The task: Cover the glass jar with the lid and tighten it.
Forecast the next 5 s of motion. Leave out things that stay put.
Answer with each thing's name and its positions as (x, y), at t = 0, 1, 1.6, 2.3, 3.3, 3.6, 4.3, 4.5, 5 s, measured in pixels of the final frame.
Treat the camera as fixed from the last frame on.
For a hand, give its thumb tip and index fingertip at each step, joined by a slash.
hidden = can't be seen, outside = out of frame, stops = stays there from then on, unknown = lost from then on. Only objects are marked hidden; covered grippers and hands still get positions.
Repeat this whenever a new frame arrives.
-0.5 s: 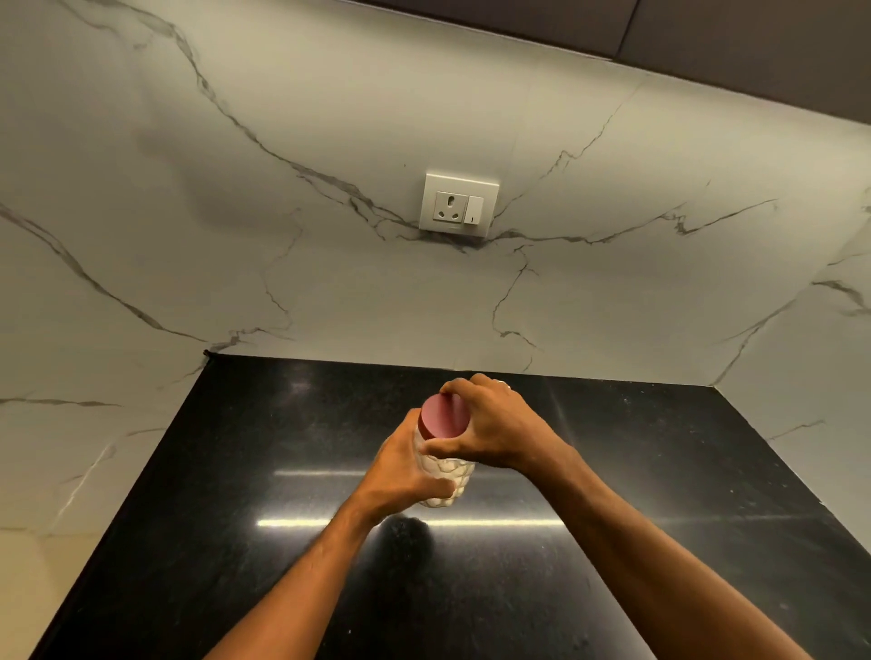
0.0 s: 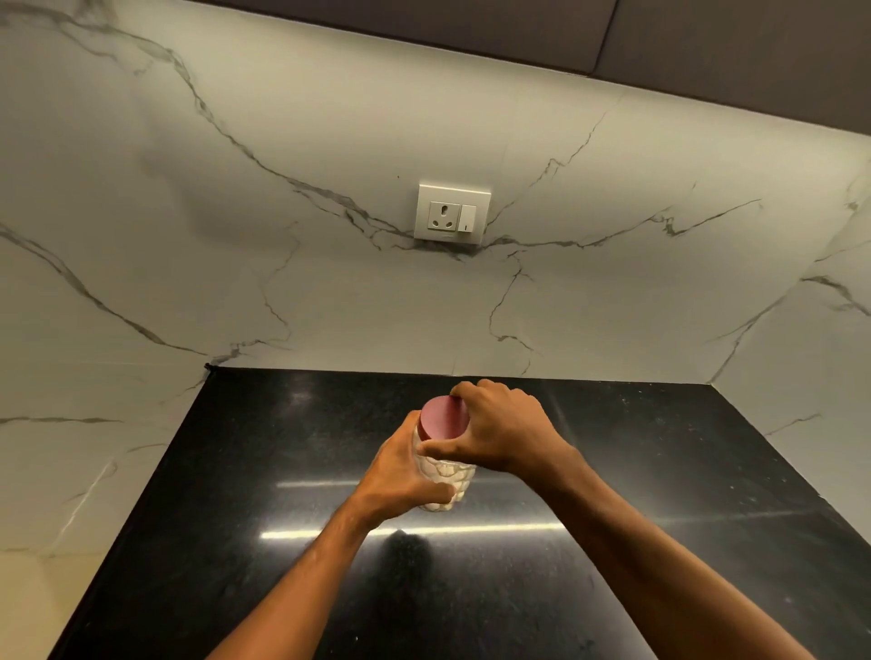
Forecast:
textured glass jar: (444, 474) (439, 482) (438, 487) (438, 483) (437, 490) (439, 495) (431, 484) (439, 499) (438, 499)
round pink lid: (445, 419) (440, 425) (445, 433) (446, 428) (450, 433) (449, 434) (439, 429) (449, 437) (445, 435)
left hand: (461, 491)/(445, 416) (440, 503)/(436, 425) (444, 509)/(438, 426) (441, 501)/(440, 424) (438, 508)/(446, 429) (436, 511)/(446, 433) (432, 504)/(437, 422) (434, 515)/(446, 435) (433, 513)/(444, 435)
right hand: (421, 448)/(452, 393) (436, 464)/(440, 387) (440, 469)/(443, 397) (427, 461)/(444, 390) (432, 467)/(447, 382) (438, 471)/(440, 405) (436, 468)/(444, 397) (439, 474)/(436, 400) (433, 470)/(433, 398)

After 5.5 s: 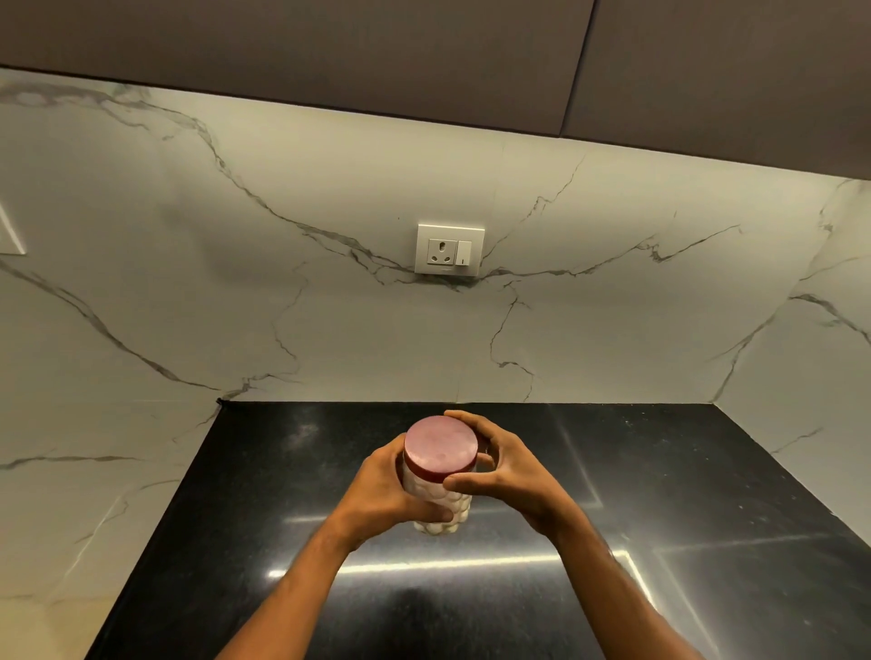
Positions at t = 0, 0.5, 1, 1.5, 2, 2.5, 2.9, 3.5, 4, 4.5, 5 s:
textured glass jar: (438, 494) (435, 494) (432, 489) (437, 492) (440, 494) (439, 497) (440, 499) (444, 510) (441, 502) (432, 494) (409, 517)
round pink lid: (441, 445) (440, 446) (439, 443) (444, 446) (447, 448) (447, 449) (447, 452) (448, 461) (447, 456) (434, 461) (414, 485)
left hand: (452, 511)/(436, 438) (451, 507)/(433, 435) (448, 506)/(429, 432) (452, 509)/(434, 436) (457, 507)/(440, 434) (454, 513)/(438, 438) (453, 516)/(440, 440) (453, 526)/(445, 446) (456, 514)/(437, 440) (450, 518)/(419, 440) (431, 528)/(400, 468)
right hand: (441, 482)/(448, 415) (437, 479)/(445, 415) (432, 479)/(449, 413) (433, 480)/(451, 417) (436, 482)/(454, 418) (436, 482)/(454, 416) (436, 488)/(456, 420) (435, 494)/(443, 423) (428, 487)/(449, 421) (410, 494)/(439, 428) (392, 524)/(428, 450)

